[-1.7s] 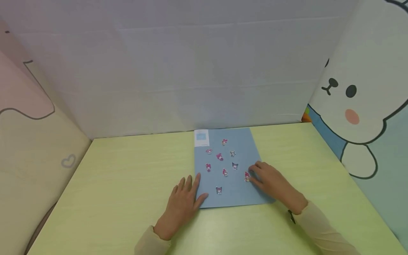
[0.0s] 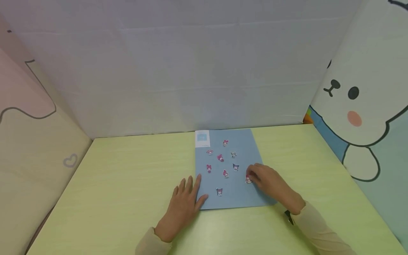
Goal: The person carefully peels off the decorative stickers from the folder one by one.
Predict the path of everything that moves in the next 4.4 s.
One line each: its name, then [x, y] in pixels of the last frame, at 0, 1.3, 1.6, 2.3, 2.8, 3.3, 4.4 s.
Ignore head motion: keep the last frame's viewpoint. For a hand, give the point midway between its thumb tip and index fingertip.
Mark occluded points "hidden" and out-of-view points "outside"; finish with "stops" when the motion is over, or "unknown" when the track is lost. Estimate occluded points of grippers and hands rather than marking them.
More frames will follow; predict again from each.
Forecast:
pink hooded bunny sticker: [249, 178] [257, 173] [262, 170] [274, 167] [279, 169] [280, 168] hidden
right hand: [248, 177] [257, 171] [262, 168] [274, 164] [278, 166] [279, 167] [262, 164]

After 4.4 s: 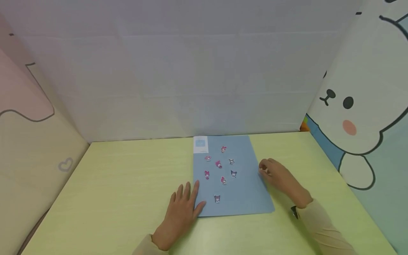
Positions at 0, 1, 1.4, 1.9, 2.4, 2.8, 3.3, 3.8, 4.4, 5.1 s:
right hand: [259, 171] [245, 172] [241, 172] [236, 174] [235, 175] [234, 176] [234, 175] [235, 173] [235, 172] [238, 170]

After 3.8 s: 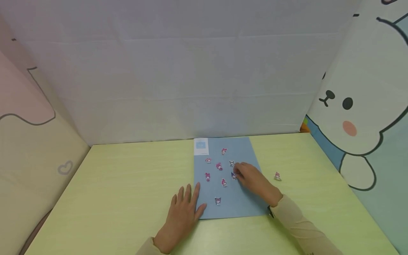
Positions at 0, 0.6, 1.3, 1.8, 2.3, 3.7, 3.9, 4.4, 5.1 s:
dark purple Kuromi sticker: [234, 176] [234, 175] [237, 174] [243, 172] [249, 170] [267, 164] [269, 164] [272, 165] hidden
right hand: [235, 174] [236, 174] [238, 172] [244, 169] [251, 167] [269, 162] [270, 163] [271, 165] [269, 163]

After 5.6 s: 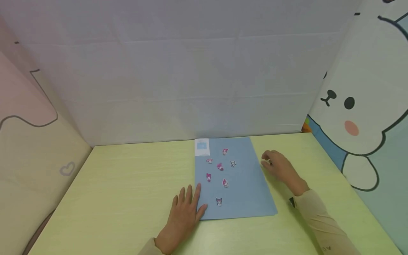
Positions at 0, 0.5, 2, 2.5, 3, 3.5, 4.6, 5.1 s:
right hand: [262, 162] [252, 162] [235, 165] stops

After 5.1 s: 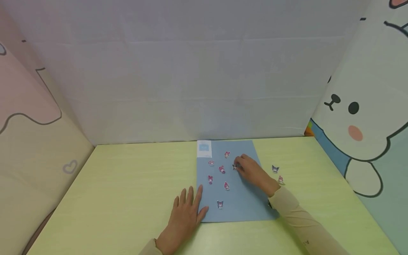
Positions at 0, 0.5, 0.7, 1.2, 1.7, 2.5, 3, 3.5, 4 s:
small gray-eared Kuromi sticker: [235, 167] [235, 167] [236, 166] [242, 163] [249, 163] [260, 161] [267, 161] [274, 161] [278, 163]
right hand: [235, 167] [236, 166] [237, 164] [243, 162] [251, 162] [261, 160] [269, 158] [275, 159] [280, 161]

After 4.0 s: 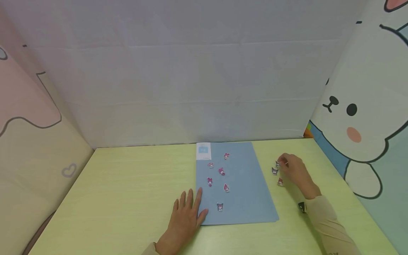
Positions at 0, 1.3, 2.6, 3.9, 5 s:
right hand: [279, 163] [283, 167] [257, 172] [238, 181] [227, 189]

